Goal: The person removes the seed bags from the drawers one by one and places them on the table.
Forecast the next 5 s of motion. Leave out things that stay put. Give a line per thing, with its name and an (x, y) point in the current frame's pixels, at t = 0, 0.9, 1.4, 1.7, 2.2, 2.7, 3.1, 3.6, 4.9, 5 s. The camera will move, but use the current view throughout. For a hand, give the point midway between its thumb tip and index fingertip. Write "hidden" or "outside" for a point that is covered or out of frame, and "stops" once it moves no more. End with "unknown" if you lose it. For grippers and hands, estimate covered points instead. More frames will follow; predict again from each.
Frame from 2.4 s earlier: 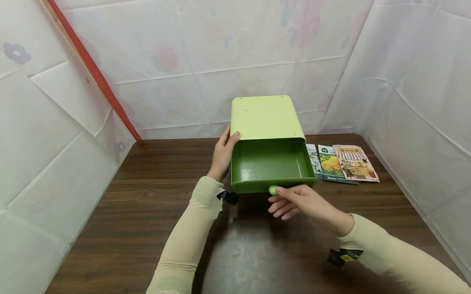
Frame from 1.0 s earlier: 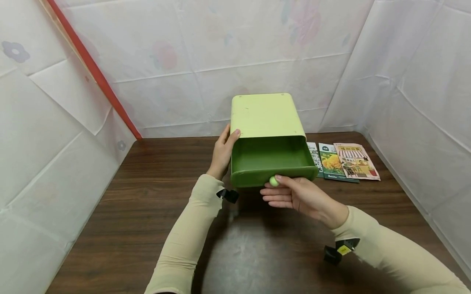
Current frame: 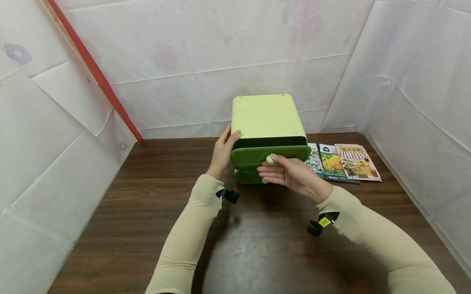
green drawer with round knob: (249, 167) (249, 167) (249, 167) (249, 167) (249, 167) (249, 167) (267, 163) (267, 162) (269, 166) (268, 167)
right hand: (260, 160) (258, 149) (258, 148) (258, 148) (258, 156) (259, 167) (257, 169) (257, 165) (258, 170) (259, 172)

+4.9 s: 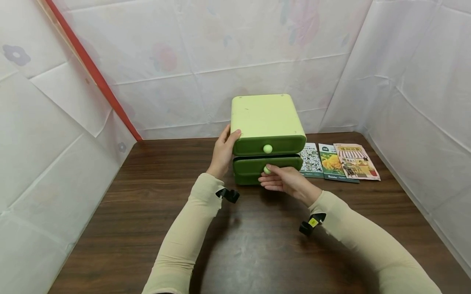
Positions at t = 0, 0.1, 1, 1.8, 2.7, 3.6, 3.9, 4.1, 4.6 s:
green drawer with round knob: (268, 166) (268, 167) (271, 178) (272, 183) stops
right hand: (258, 170) (258, 172) (263, 193) (263, 208) (264, 210) (275, 184) (270, 172) (265, 173) (259, 178)

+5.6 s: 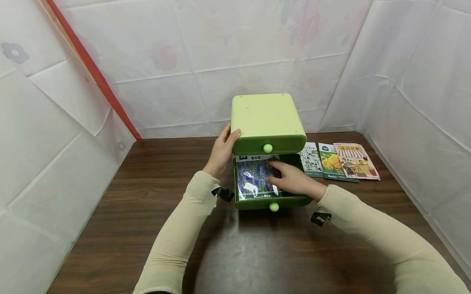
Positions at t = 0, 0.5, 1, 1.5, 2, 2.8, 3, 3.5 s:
lavender seed packet: (257, 177) (256, 177) (256, 177) (257, 177) (258, 177) (266, 177) (269, 181) (276, 191)
right hand: (259, 170) (264, 164) (269, 160) (267, 165) (269, 174) (280, 171) (283, 175) (288, 185)

